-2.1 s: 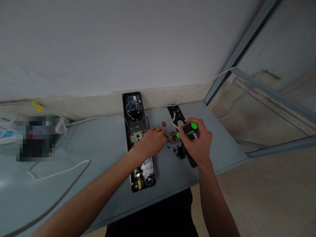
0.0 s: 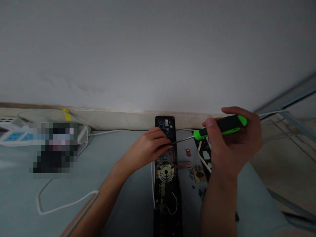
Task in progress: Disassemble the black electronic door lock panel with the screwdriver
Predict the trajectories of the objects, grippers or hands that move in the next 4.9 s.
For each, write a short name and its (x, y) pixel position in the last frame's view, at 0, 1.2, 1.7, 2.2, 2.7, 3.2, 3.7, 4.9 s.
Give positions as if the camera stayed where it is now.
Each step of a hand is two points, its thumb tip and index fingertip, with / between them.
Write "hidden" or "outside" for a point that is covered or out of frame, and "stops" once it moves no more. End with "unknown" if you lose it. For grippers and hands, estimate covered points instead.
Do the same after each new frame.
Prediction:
green and black screwdriver: (213, 129) (183, 99) (166, 102) (165, 101) (165, 100) (164, 102) (165, 105) (164, 105)
left hand: (172, 147)/(172, 146) (159, 130)/(157, 117) (157, 130)/(158, 118) (157, 129)/(159, 119) (158, 131)/(157, 119) stops
right hand: (207, 118)/(224, 112) (174, 110)/(204, 74) (161, 113)/(171, 83) (160, 113)/(169, 82) (168, 108)/(171, 81) (176, 105)/(168, 83) (173, 109)/(172, 90) (175, 109)/(167, 85)

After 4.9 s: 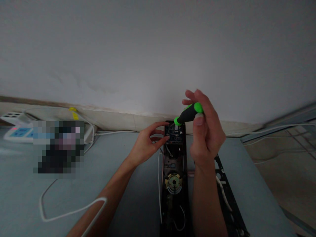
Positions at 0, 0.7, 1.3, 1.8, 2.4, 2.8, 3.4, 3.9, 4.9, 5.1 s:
green and black screwdriver: (186, 115) (183, 120) (181, 117) (184, 119) (180, 118) (179, 119) (216, 122) (240, 157) (239, 183) (244, 185)
left hand: (169, 137)/(169, 124) (169, 138)/(169, 125) (169, 138)/(168, 124) (171, 139)/(166, 124) (172, 139)/(167, 122) (172, 140)/(167, 122) (172, 137)/(169, 123) (200, 166)/(206, 164) (203, 199)/(203, 190) (204, 200)/(205, 191)
right hand: (198, 120)/(195, 94) (181, 120)/(183, 107) (180, 125)/(187, 98) (176, 125)/(188, 107) (176, 126)/(182, 105) (176, 128)/(179, 109) (202, 130)/(232, 105) (225, 160)/(242, 140) (231, 183)/(239, 169) (235, 186)/(244, 172)

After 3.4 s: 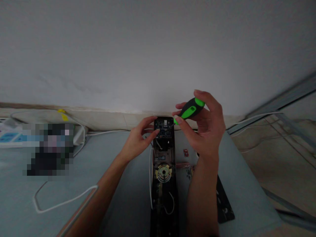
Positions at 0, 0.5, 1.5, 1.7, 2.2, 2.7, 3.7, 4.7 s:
green and black screwdriver: (187, 111) (212, 142) (218, 166) (222, 168) (228, 169) (231, 168) (217, 133) (203, 129)
left hand: (159, 132)/(157, 119) (184, 155)/(189, 153) (192, 187)/(191, 179) (193, 188)/(194, 180) (196, 185)/(194, 178) (192, 175)/(191, 176) (177, 149)/(177, 149) (170, 148)/(165, 151)
right hand: (178, 120)/(194, 96) (201, 146)/(213, 127) (212, 167)/(218, 155) (215, 169)/(221, 157) (221, 170)/(229, 158) (223, 168)/(233, 155) (207, 133)/(229, 118) (193, 129)/(216, 114)

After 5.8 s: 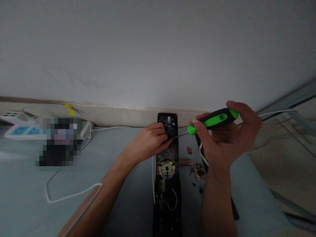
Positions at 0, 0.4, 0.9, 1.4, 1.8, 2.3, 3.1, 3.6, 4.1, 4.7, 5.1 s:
green and black screwdriver: (208, 122) (204, 120) (206, 113) (196, 112) (197, 115) (197, 117) (197, 119) (196, 118) (196, 117) (195, 120) (192, 118)
left hand: (172, 141)/(165, 144) (174, 141)/(166, 145) (171, 138)/(169, 128) (170, 139)/(170, 125) (171, 139)/(171, 124) stops
right hand: (195, 123)/(229, 105) (189, 126)/(224, 96) (192, 124)/(234, 95) (184, 123)/(207, 99) (180, 125)/(206, 103) (196, 121)/(204, 104) (204, 120)/(205, 104) (206, 121)/(205, 102) (209, 119)/(204, 98) (195, 121)/(201, 109) (196, 123)/(201, 108)

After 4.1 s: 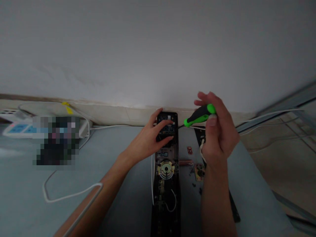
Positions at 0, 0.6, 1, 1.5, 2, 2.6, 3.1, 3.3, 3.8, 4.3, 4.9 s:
green and black screwdriver: (197, 117) (196, 120) (192, 118) (206, 117) (210, 154) (209, 149) (214, 122) (214, 119) (214, 119) (212, 119) (210, 119)
left hand: (171, 137)/(173, 124) (171, 137)/(173, 124) (170, 136)/(173, 124) (170, 135)/(172, 122) (190, 163)/(193, 160) (189, 161)/(191, 159) (165, 147)/(178, 145) (170, 144)/(176, 140) (167, 139)/(170, 140) (168, 140)/(174, 137) (168, 141)/(176, 140)
right hand: (211, 119)/(206, 96) (195, 120)/(203, 108) (197, 123)/(203, 107) (199, 123)/(219, 101) (204, 157)/(206, 143) (202, 148)/(207, 135) (214, 114)/(236, 99) (215, 111)/(239, 99) (213, 112)/(241, 100) (210, 114)/(239, 98) (207, 116)/(234, 99)

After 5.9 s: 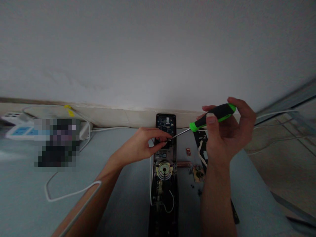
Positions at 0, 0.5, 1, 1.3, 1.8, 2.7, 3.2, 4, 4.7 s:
green and black screwdriver: (206, 120) (204, 119) (200, 112) (208, 102) (193, 98) (190, 100) (191, 104) (189, 106) (188, 107)
left hand: (165, 142)/(171, 140) (164, 141)/(172, 137) (163, 135)/(171, 131) (169, 133)/(171, 119) (168, 131)/(169, 118) (168, 132)/(170, 120) stops
right hand: (205, 117)/(229, 101) (202, 116)/(225, 99) (190, 123)/(233, 90) (198, 113)/(241, 80) (185, 110)/(212, 85) (178, 109)/(200, 87) (186, 107)/(197, 89) (190, 107)/(195, 92) (188, 108)/(193, 93)

